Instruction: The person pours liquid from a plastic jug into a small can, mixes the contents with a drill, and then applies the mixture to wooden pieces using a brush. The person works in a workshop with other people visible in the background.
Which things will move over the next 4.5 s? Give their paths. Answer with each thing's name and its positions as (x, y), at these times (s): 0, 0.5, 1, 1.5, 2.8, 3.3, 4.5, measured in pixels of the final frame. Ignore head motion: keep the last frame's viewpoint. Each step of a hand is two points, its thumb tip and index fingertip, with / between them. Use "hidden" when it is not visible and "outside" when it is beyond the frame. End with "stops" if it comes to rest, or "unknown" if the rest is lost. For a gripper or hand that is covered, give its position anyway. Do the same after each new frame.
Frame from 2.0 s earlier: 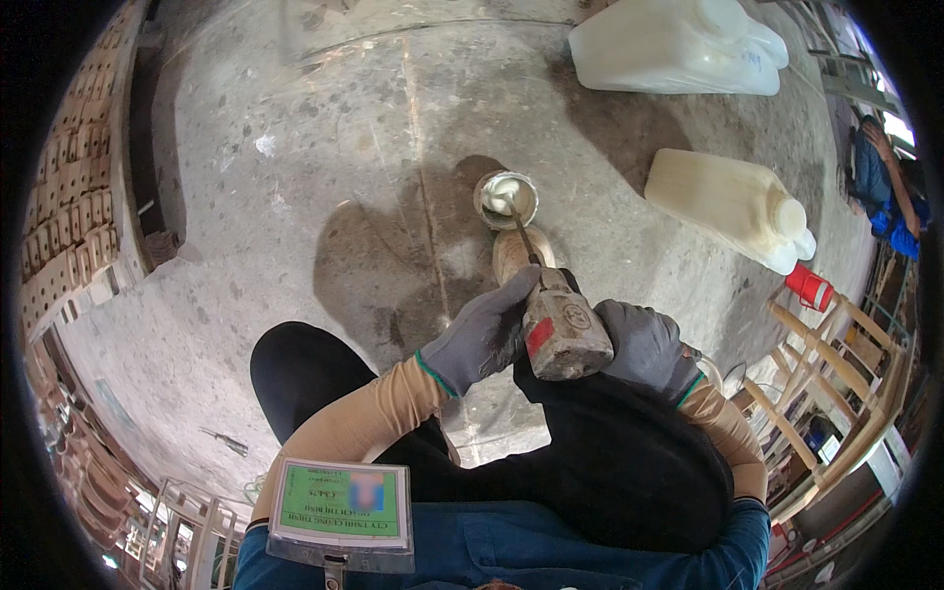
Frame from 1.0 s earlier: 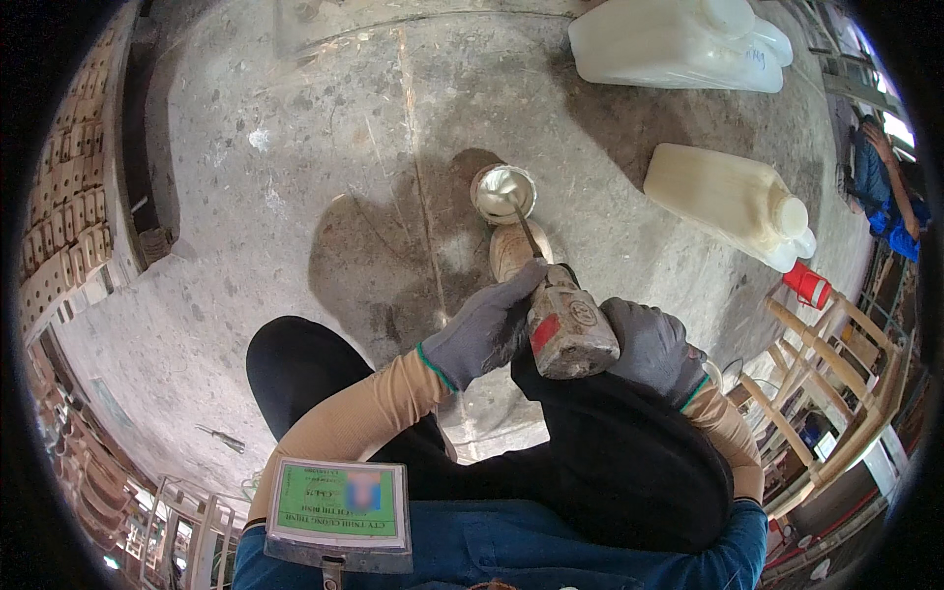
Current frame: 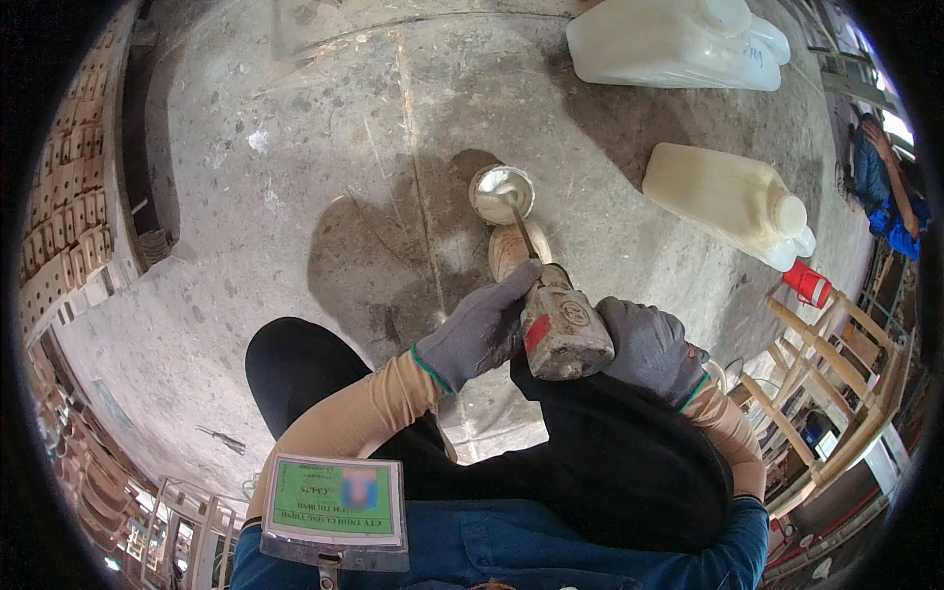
pneumatic drill with mixing rod: (562, 324) (556, 316) (548, 314) (546, 317) (536, 279) (538, 272) (545, 272)
left hand: (527, 264)/(553, 275) (519, 252)/(547, 263) (515, 253)/(545, 261) (511, 268)/(541, 261) (504, 225)/(535, 246) (498, 228)/(502, 259) (511, 229)/(548, 242)
right hand: (582, 344)/(607, 324) (575, 334)/(603, 313) (568, 339)/(595, 309) (569, 343)/(590, 313) (555, 340)/(565, 303) (551, 339)/(571, 303) (554, 327)/(573, 295)

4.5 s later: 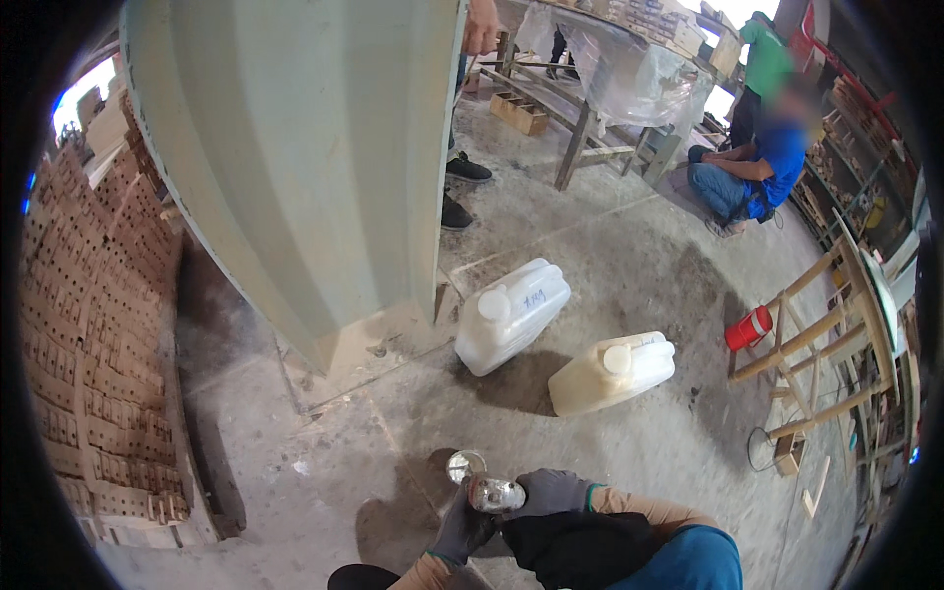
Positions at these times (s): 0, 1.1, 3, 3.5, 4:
pneumatic drill with mixing rod: (496, 494) (452, 460) (453, 468) (460, 471) (484, 477)
left hand: (468, 482)/(495, 479) (413, 529)/(421, 526) (412, 502)/(417, 495) (478, 495)/(448, 463) (487, 470)/(481, 470)
right hand: (507, 516)/(519, 498) (469, 482)/(471, 467) (471, 492)/(473, 474) (477, 499)/(474, 479) (488, 508)/(489, 484)

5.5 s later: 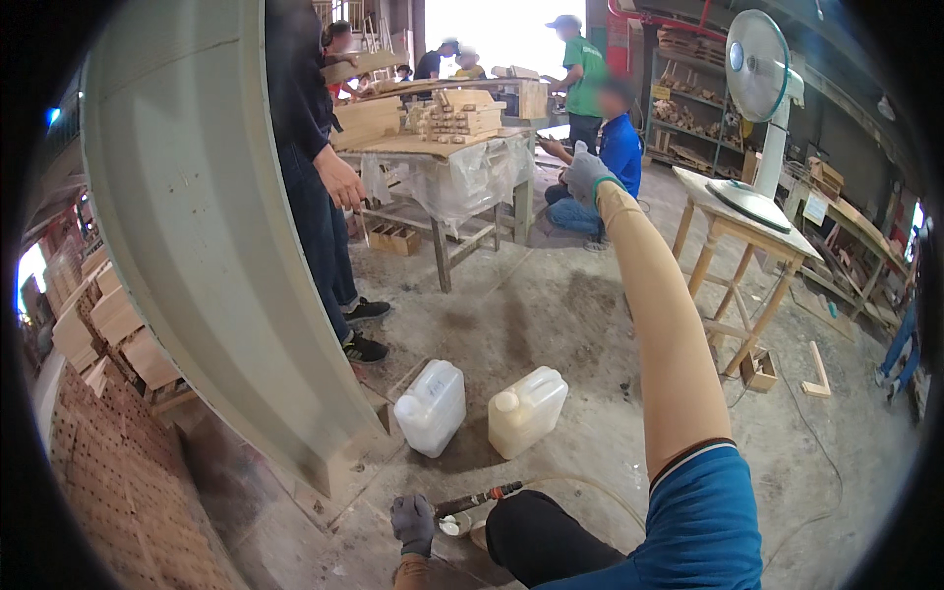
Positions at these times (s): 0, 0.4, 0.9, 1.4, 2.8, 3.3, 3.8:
right hand: (566, 191)/(570, 189) (566, 174)/(569, 164) (561, 173)/(565, 143) (492, 320)/(490, 310) (445, 516)/(449, 508) (449, 517)/(446, 513) (453, 516)/(455, 513)

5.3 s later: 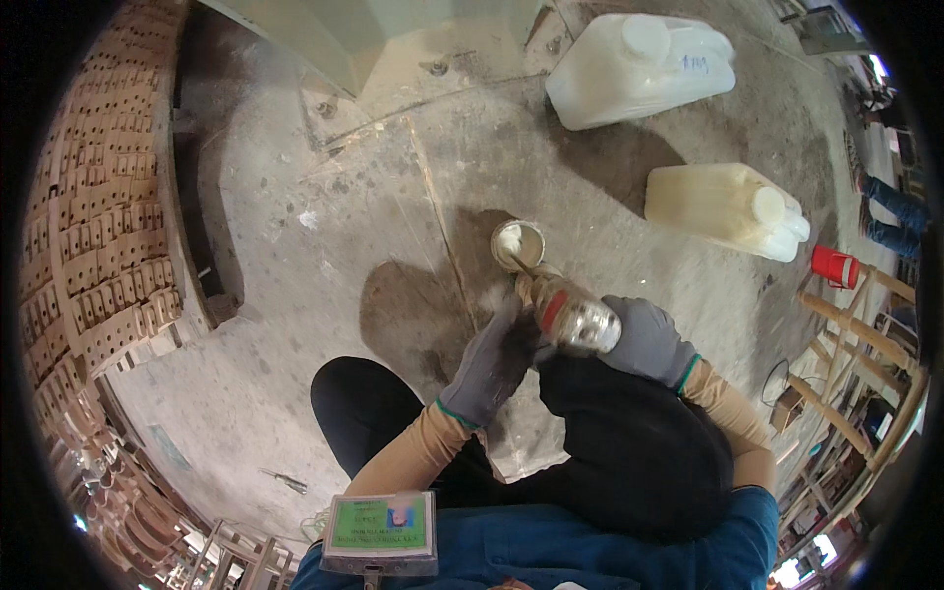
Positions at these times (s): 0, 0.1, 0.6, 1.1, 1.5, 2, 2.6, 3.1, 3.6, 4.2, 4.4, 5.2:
pneumatic drill with mixing rod: (572, 317) (564, 333) (572, 344) (562, 341) (555, 355) (569, 356) (569, 340) (570, 346) (551, 342) (557, 339) (567, 339) (562, 347)
left hand: (514, 305)/(543, 301) (519, 299)/(549, 297) (531, 306)/(565, 305) (515, 306)/(553, 301) (514, 312)/(545, 308) (527, 312)/(558, 313) (519, 294)/(561, 294) (526, 302)/(564, 304) (503, 299)/(542, 295) (513, 294)/(553, 294) (515, 294)/(556, 295) (525, 303)/(558, 306)
right hand: (586, 345)/(594, 312) (583, 354)/(594, 313) (595, 355)/(614, 330) (586, 348)/(604, 323) (593, 350)/(603, 331) (603, 357)/(615, 338) (603, 341)/(612, 320) (599, 352)/(613, 331) (585, 348)/(598, 324) (590, 346)/(601, 315) (594, 347)/(606, 316) (601, 344)/(611, 327)

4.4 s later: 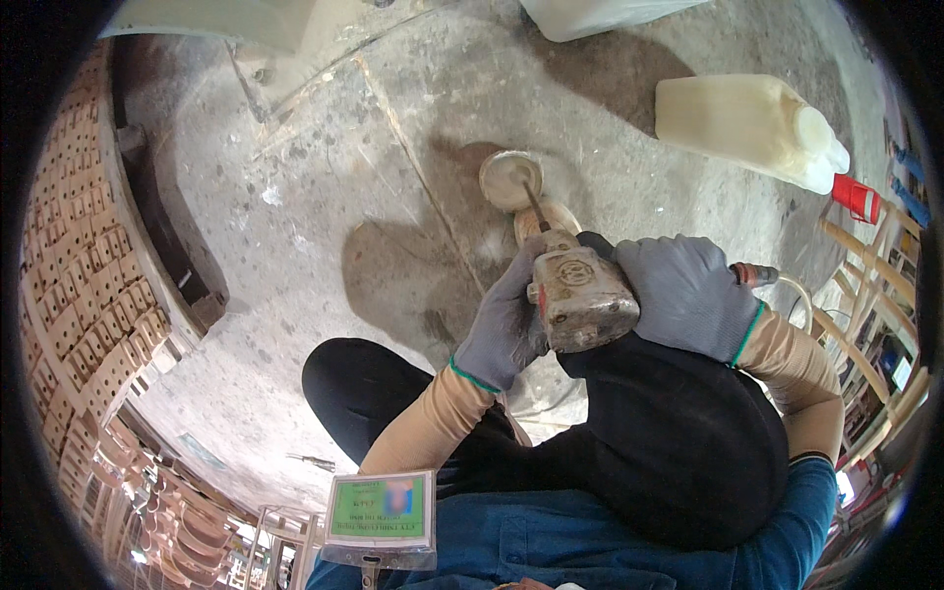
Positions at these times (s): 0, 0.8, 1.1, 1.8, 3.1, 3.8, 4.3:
pneumatic drill with mixing rod: (583, 295) (577, 305) (577, 312) (572, 310) (577, 311) (571, 308) (563, 293)
left hand: (513, 245)/(564, 240) (526, 255)/(567, 253) (524, 262)/(559, 255) (514, 257)/(564, 249) (528, 267)/(558, 250) (524, 263)/(552, 243) (507, 235)/(555, 226)
right hand: (617, 304)/(629, 264) (625, 300)/(635, 278) (613, 318)/(627, 287) (610, 319)/(622, 285) (610, 321)/(619, 287) (610, 314)/(621, 279) (609, 299)/(623, 269)

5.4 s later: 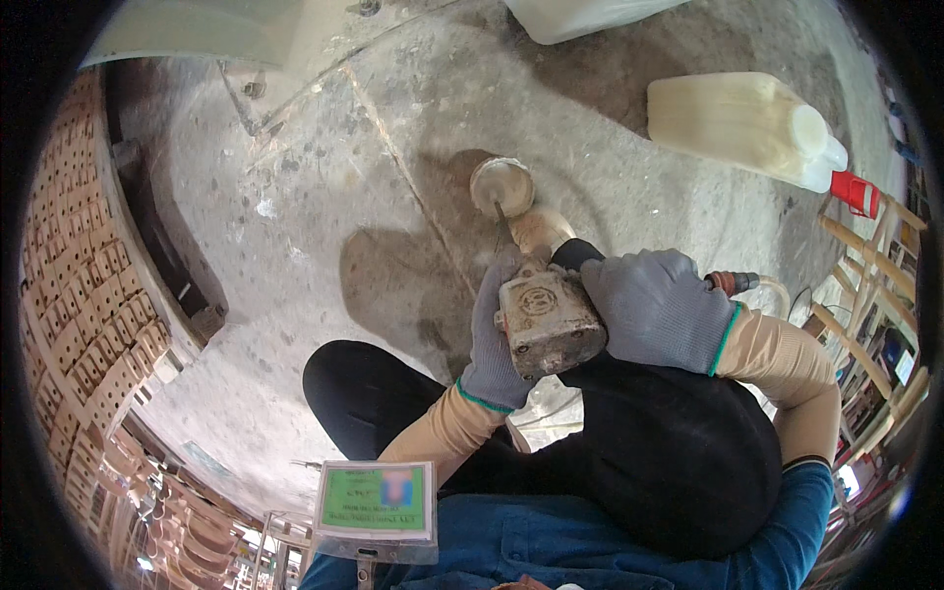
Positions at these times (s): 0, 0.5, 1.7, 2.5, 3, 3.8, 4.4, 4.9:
pneumatic drill with mixing rod: (547, 317) (572, 320) (565, 322) (564, 327) (553, 315) (548, 320) (560, 326) (562, 308)
left hand: (487, 266)/(538, 251) (523, 261)/(561, 252) (513, 270)/(555, 250) (513, 274)/(550, 257) (498, 262)/(548, 249) (495, 268)/(538, 252) (509, 278)/(548, 264) (509, 259)/(550, 247)
right hand: (595, 322)/(605, 284) (613, 318)/(622, 289) (609, 317)/(615, 292) (615, 319)/(615, 293) (601, 315)/(607, 287) (597, 317)/(605, 289) (606, 326)/(609, 298) (609, 312)/(613, 285)

